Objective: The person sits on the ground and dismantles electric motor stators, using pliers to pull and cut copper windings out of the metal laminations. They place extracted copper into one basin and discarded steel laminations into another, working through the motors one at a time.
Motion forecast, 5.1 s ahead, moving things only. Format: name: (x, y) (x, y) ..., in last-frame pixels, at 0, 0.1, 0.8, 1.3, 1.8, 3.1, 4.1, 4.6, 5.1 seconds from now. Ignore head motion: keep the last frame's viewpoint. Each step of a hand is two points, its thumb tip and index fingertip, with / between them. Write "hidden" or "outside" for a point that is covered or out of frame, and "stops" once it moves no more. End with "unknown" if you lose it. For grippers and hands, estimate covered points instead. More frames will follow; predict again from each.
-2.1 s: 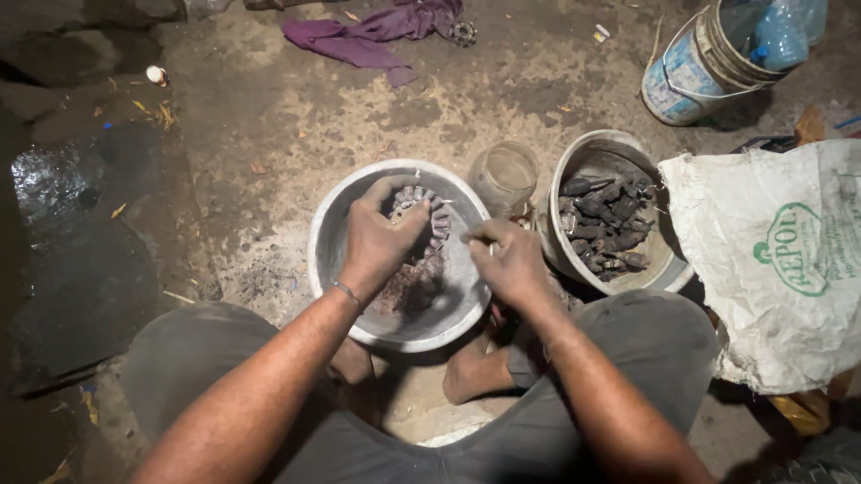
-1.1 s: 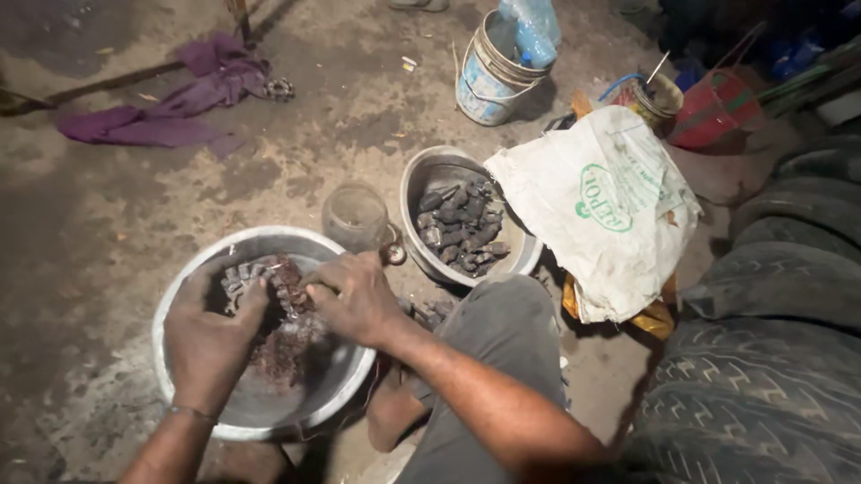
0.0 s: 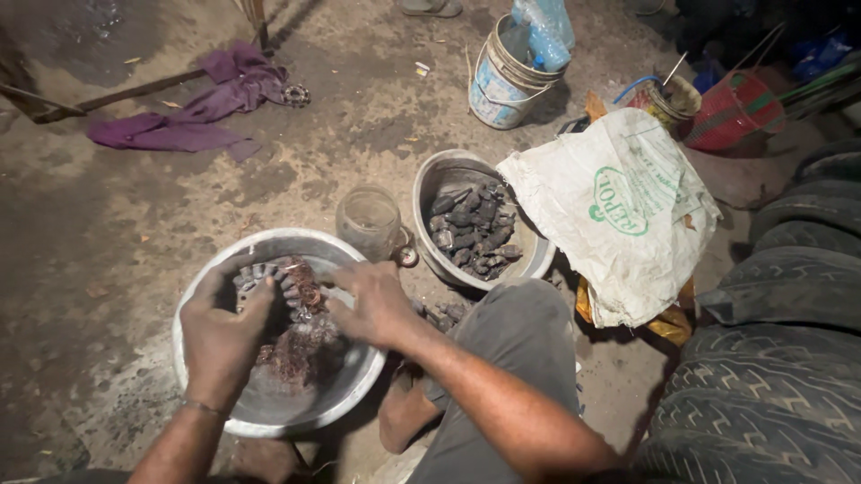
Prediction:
round toothed motor stator with copper windings: (264, 293) (271, 294) (269, 292) (260, 290) (267, 291) (262, 291) (282, 286) (278, 302) (273, 291)
right hand: (332, 299)/(324, 286) (325, 296)/(316, 289) (318, 300)/(311, 285) (332, 292)/(327, 276) (318, 291)/(319, 287) (316, 296)/(318, 289) (331, 299)/(335, 281) (316, 308)/(308, 281) (319, 292)/(321, 287)

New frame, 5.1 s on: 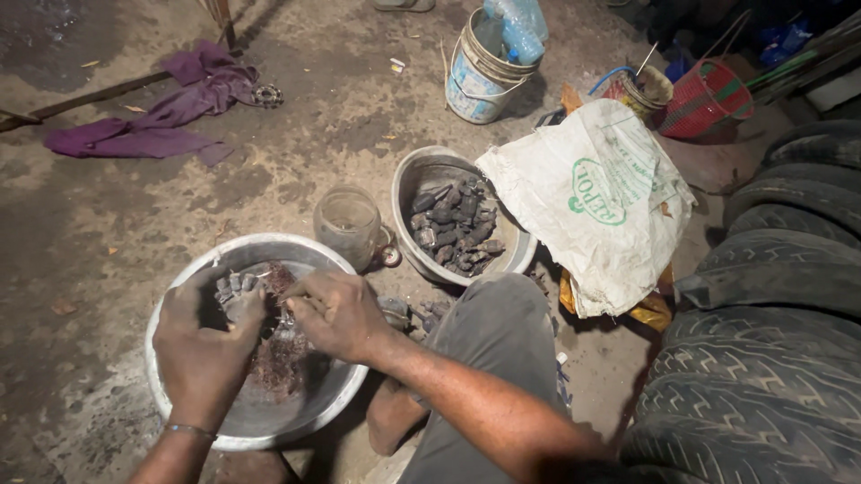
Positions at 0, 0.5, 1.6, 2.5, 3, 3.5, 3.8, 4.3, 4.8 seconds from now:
round toothed motor stator with copper windings: (245, 304) (235, 301) (207, 299) (223, 299) (233, 305) (235, 301) (222, 302) stops
left hand: (253, 297)/(221, 274) (250, 294)/(221, 267) (210, 283)/(191, 268) (226, 282)/(214, 269) (232, 293)/(216, 270) (239, 294)/(218, 267) (225, 289)/(205, 267) (234, 295)/(205, 269) (234, 291)/(212, 272)
right hand: (294, 302)/(297, 296) (304, 290)/(306, 285) (302, 298)/(299, 271) (293, 292)/(289, 287) (294, 307)/(289, 294) (305, 293)/(315, 288) (295, 299)/(297, 284) (301, 289)/(303, 284) (283, 301)/(278, 292)

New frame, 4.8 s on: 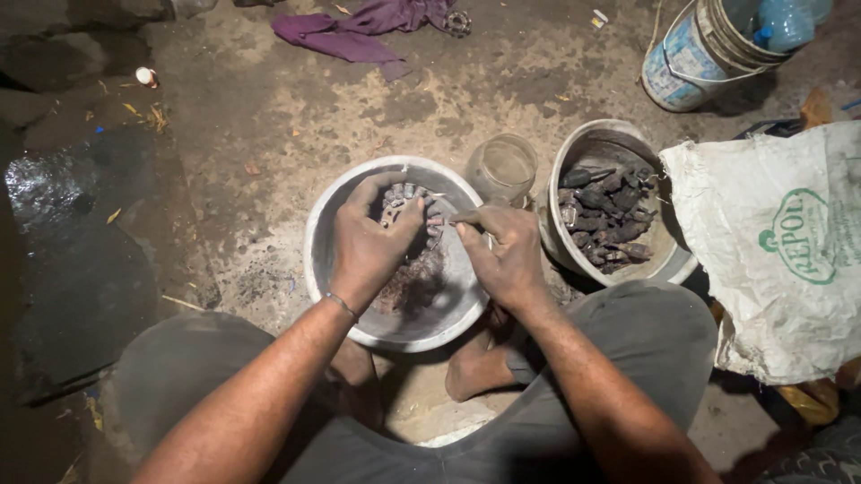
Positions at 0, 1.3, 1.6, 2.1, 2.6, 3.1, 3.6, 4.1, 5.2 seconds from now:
round toothed motor stator with copper windings: (409, 215) (417, 225) (411, 215) (428, 220) (423, 221) (428, 224) (415, 229) (412, 221) (400, 214)
left hand: (419, 205)/(405, 180) (444, 221)/(417, 200) (432, 229)/(409, 188) (438, 223)/(426, 179) (432, 223)/(416, 184) (410, 195)/(419, 186) (408, 196)/(405, 194) (404, 185)/(401, 191) (391, 182)/(388, 185)
right hand: (457, 230)/(454, 220) (495, 242)/(496, 239) (471, 230)/(471, 223) (478, 230)/(472, 221) (468, 238)/(464, 227) (453, 233)/(458, 234) (455, 243)/(456, 227) (453, 242)/(459, 223) (480, 229)/(473, 218)

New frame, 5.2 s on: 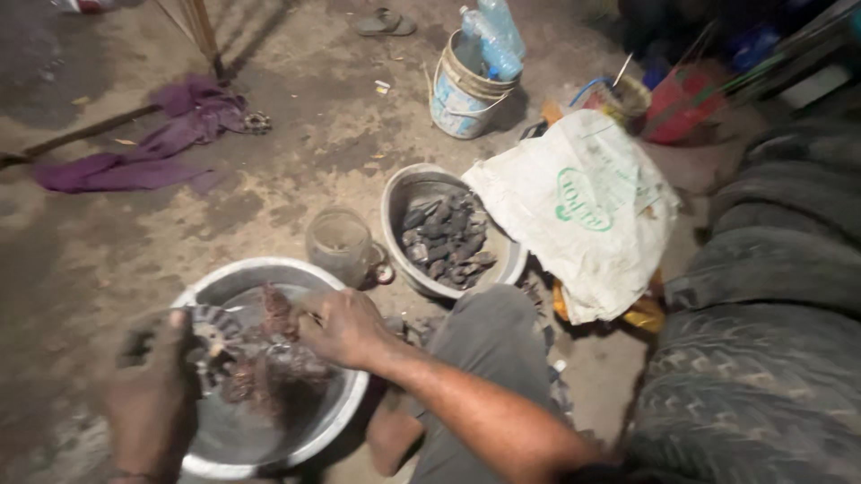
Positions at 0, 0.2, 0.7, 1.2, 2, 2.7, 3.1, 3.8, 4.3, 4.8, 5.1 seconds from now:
round toothed motor stator with copper windings: (209, 346) (230, 352) (226, 349) (223, 347) (228, 342) (225, 348) (218, 349) (203, 338) (222, 356) (235, 353) (233, 353)
left hand: (183, 320)/(184, 322) (201, 322)/(202, 325) (197, 326)/(202, 329) (190, 323)/(199, 330) (190, 322)/(198, 331) (201, 322)/(201, 328) (207, 322)/(199, 323) (186, 311)/(184, 313) (208, 322)/(203, 338) (223, 325)/(216, 331) (218, 327)/(214, 333)
right hand: (302, 322)/(293, 314) (292, 351)/(276, 331) (277, 349)/(265, 332) (270, 361)/(276, 347) (272, 346)/(266, 320) (270, 353)/(272, 343) (266, 359)/(273, 352) (283, 332)/(292, 323) (268, 360)/(263, 339) (273, 368)/(276, 347) (270, 366)/(275, 350)

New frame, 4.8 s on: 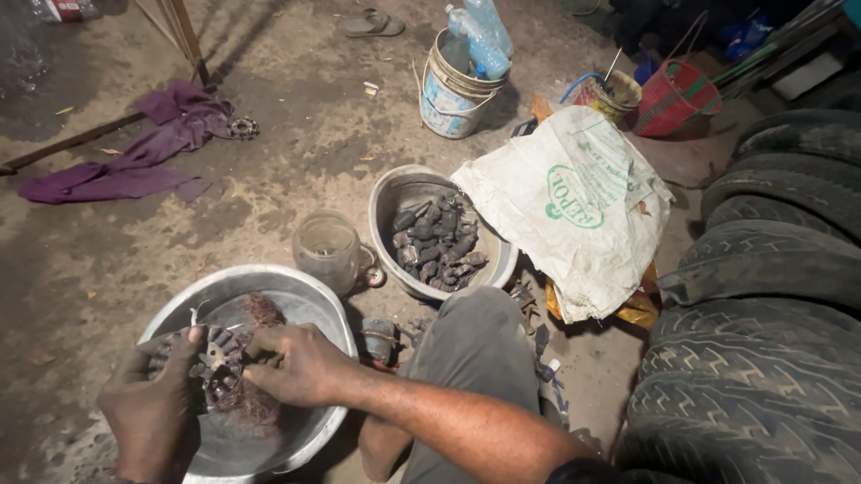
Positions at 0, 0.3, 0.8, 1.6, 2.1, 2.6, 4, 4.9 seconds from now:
round toothed motor stator with copper windings: (206, 362) (204, 362) (205, 362) (207, 365) (179, 357) (184, 354) (205, 354) (168, 354)
left hand: (193, 335)/(187, 340) (187, 336)/(185, 342) (188, 335)/(186, 344) (189, 336)/(189, 347) (173, 330)/(162, 336) (170, 332)/(159, 339) (207, 328)/(187, 328) (171, 335)/(155, 339)
right hand: (243, 377)/(248, 355) (240, 375)/(247, 358) (237, 375)/(242, 355) (243, 372)/(246, 360) (247, 353)/(234, 343) (253, 345)/(247, 338) (261, 352)/(266, 345) (277, 330)/(275, 320)

